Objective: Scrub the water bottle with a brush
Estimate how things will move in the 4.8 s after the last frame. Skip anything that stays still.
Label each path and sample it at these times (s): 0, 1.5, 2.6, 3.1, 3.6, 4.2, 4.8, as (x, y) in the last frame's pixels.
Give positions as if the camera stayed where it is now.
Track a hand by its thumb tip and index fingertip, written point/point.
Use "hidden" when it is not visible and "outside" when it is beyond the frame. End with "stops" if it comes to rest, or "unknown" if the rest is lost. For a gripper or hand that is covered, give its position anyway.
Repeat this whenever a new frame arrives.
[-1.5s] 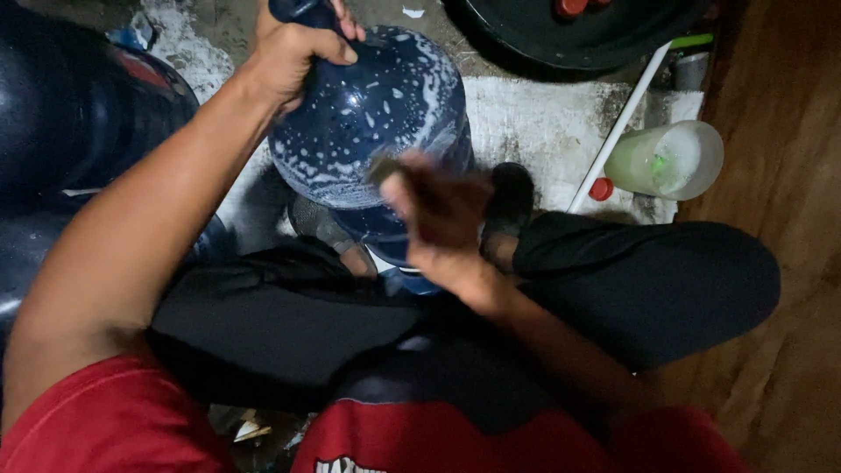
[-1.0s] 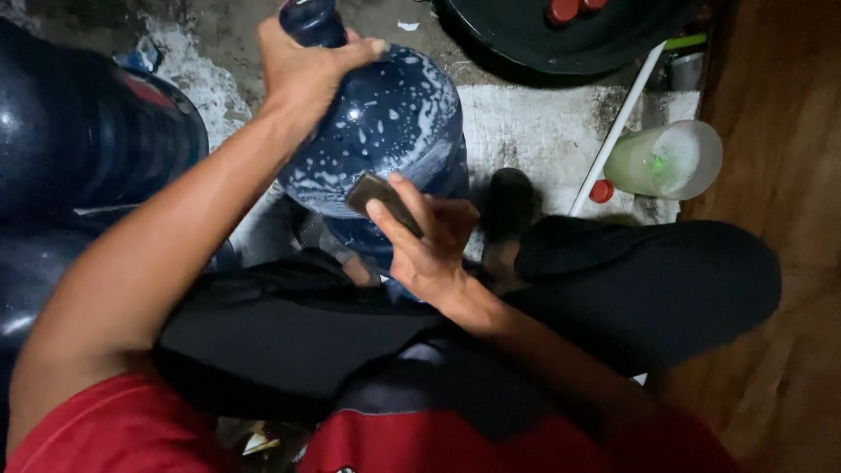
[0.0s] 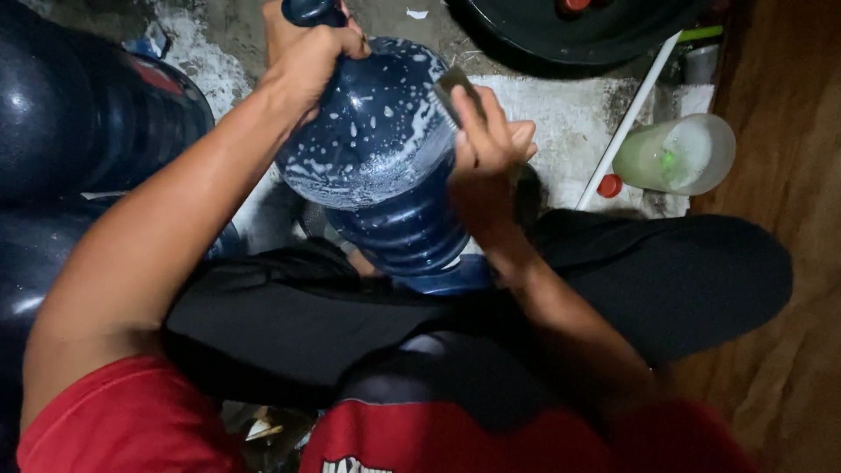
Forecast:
dark scrub brush: (460, 100) (470, 123) (455, 116) (419, 141) (416, 173) (372, 200) (363, 203)
left hand: (366, 50)/(344, 29) (348, 78)/(338, 41) (368, 69)/(354, 43) (342, 59)/(330, 27) (331, 60)/(320, 28) (351, 87)/(354, 48) (399, 58)/(375, 46)
right hand: (452, 137)/(439, 101) (467, 160)/(465, 132) (461, 156)/(452, 115) (431, 184)/(423, 151) (422, 183)/(427, 168) (391, 191)/(384, 201) (387, 220)/(359, 201)

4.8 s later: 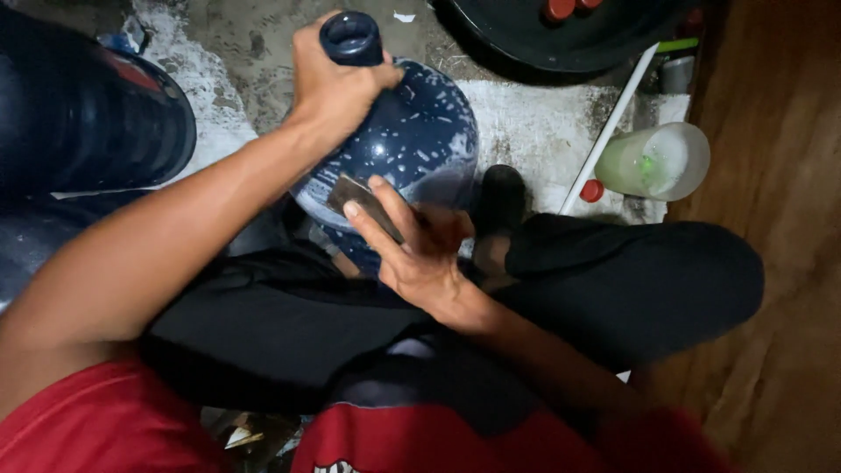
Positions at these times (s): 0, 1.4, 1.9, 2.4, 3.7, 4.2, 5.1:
soapy blue water bottle: (388, 158) (362, 156) (357, 154) (359, 155) (377, 167) (366, 167) (374, 165)
dark scrub brush: (364, 208) (409, 148) (426, 170) (439, 146) (418, 115) (376, 92) (375, 186)
left hand: (401, 63)/(377, 51) (344, 70)/(330, 33) (338, 65)/(320, 35) (345, 67)/(330, 42) (377, 94)/(369, 57) (339, 88)/(361, 53) (349, 73)/(379, 56)
right hand: (388, 225)/(360, 206) (431, 189)/(408, 161) (419, 188)/(429, 162) (429, 179)/(430, 167) (427, 141)/(411, 124) (401, 129)/(375, 106) (398, 187)/(362, 189)

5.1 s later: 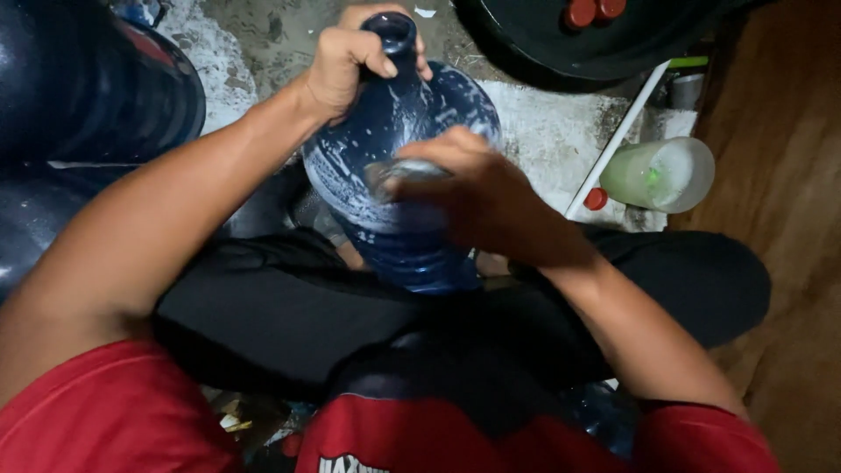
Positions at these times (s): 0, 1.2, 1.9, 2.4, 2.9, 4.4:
soapy blue water bottle: (401, 155) (375, 110) (361, 118) (359, 114) (329, 126) (348, 122)
dark scrub brush: (405, 176) (473, 140) (450, 159) (649, 202) (660, 170) (430, 95)
left hand: (386, 61)/(416, 46) (331, 61)/(328, 20) (306, 43)/(278, 19) (267, 58)/(247, 24) (224, 92)/(188, 94) (238, 113)/(208, 123)
right hand: (425, 179)/(394, 177) (464, 161)/(485, 125) (459, 172)/(462, 141) (650, 204)/(654, 208) (654, 182)/(648, 162) (427, 117)/(435, 80)

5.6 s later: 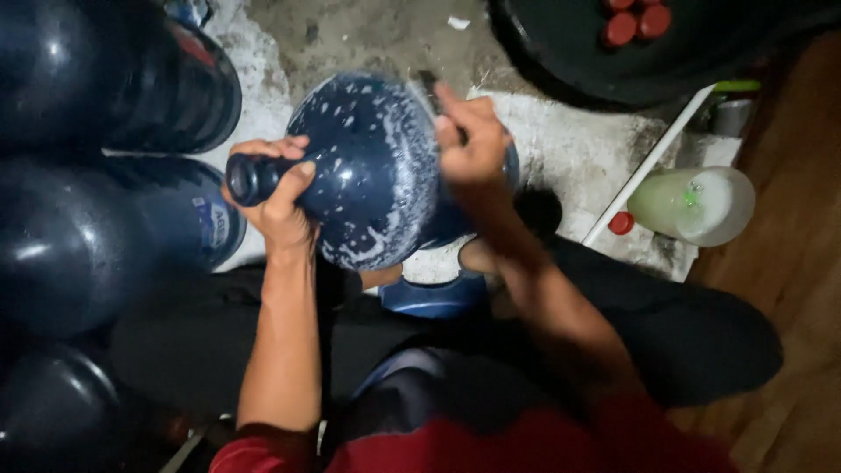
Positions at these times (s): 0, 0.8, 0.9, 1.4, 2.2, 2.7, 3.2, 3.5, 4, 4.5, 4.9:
soapy blue water bottle: (381, 168) (391, 164) (381, 161) (382, 180) (379, 149) (367, 167) (366, 170) (354, 170) (370, 188) (371, 167) (379, 142)
dark scrub brush: (436, 102) (469, 148) (470, 159) (499, 135) (436, 171) (410, 71) (426, 97) (460, 134) (450, 89) (467, 174) (518, 97)
left hand: (310, 161)/(282, 154) (335, 160)/(296, 150) (326, 144)/(288, 152) (369, 171)/(328, 162) (290, 133)/(255, 144) (302, 149)/(275, 152) (296, 150)/(267, 152) (269, 149)/(244, 157) (317, 168)/(281, 166) (284, 162)/(249, 160) (356, 179)/(318, 143)
right hand: (457, 120)/(454, 85) (472, 170)/(481, 129) (479, 179)/(488, 145) (500, 156)/(506, 122) (437, 188)/(437, 152) (427, 86)/(404, 61) (443, 119)/(432, 84) (466, 149)/(462, 115) (446, 84)/(438, 78) (461, 192)/(466, 159) (521, 122)/(532, 94)

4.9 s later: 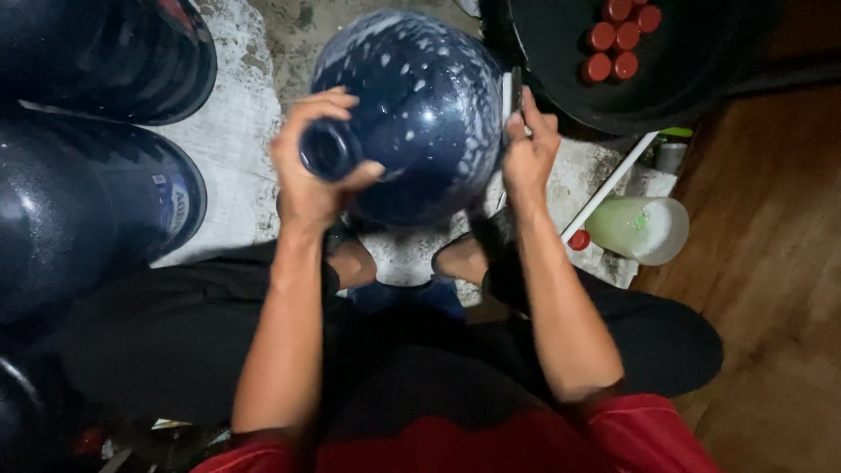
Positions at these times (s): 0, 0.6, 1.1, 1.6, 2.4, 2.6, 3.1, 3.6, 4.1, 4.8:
soapy blue water bottle: (407, 121) (388, 135) (393, 137) (388, 138) (392, 109) (382, 111) (402, 148) (397, 157) (392, 152) (376, 135)
dark scrub brush: (513, 100) (441, 110) (460, 160) (457, 208) (477, 92) (450, 157) (432, 53) (455, 180) (462, 146) (465, 147)
left hand: (382, 155)/(342, 114) (288, 118)/(264, 122) (310, 115)/(281, 124) (286, 128)/(257, 127) (329, 122)/(295, 109) (297, 121)/(268, 117) (337, 138)/(310, 125) (305, 158)/(280, 135) (288, 151)/(251, 126) (249, 129)/(217, 119)
right hand: (512, 123)/(525, 98) (448, 136)/(457, 101) (462, 182)/(472, 149) (450, 218)/(473, 190) (472, 128)/(485, 90) (449, 186)/(464, 143) (453, 65)/(425, 59) (456, 200)/(471, 168) (458, 171)/(464, 138) (451, 177)/(471, 145)

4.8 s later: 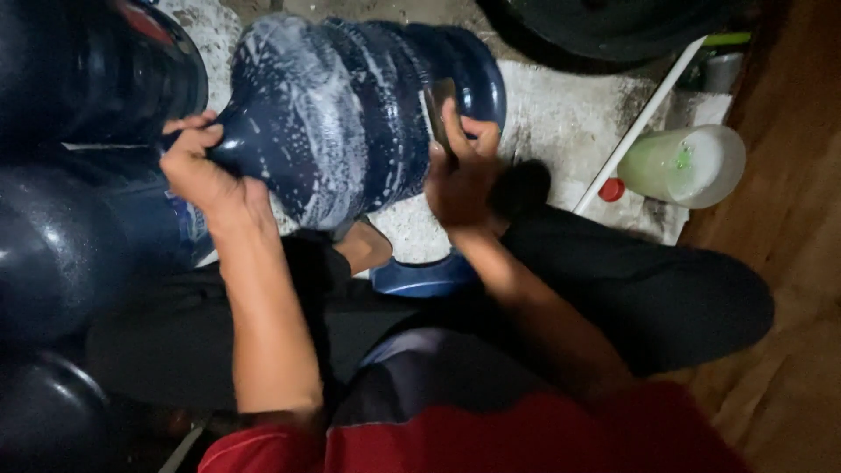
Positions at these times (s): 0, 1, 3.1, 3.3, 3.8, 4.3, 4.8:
soapy blue water bottle: (352, 118) (336, 94) (355, 84) (349, 97) (349, 115) (356, 111) (358, 120)
dark scrub brush: (439, 116) (374, 140) (439, 70) (419, 136) (381, 191) (420, 105) (381, 158)
left hand: (223, 136)/(190, 133) (159, 1)/(167, 16) (245, 19)/outside (219, 35)/(207, 22) (230, 42)/(210, 40) (230, 46)/(228, 35) (247, 45)/(241, 40)
right hand: (431, 151)/(444, 112) (385, 142)/(379, 130) (440, 96)/(436, 69) (421, 150)/(418, 138) (394, 189)/(377, 184) (403, 131)/(409, 114) (393, 169)/(371, 170)

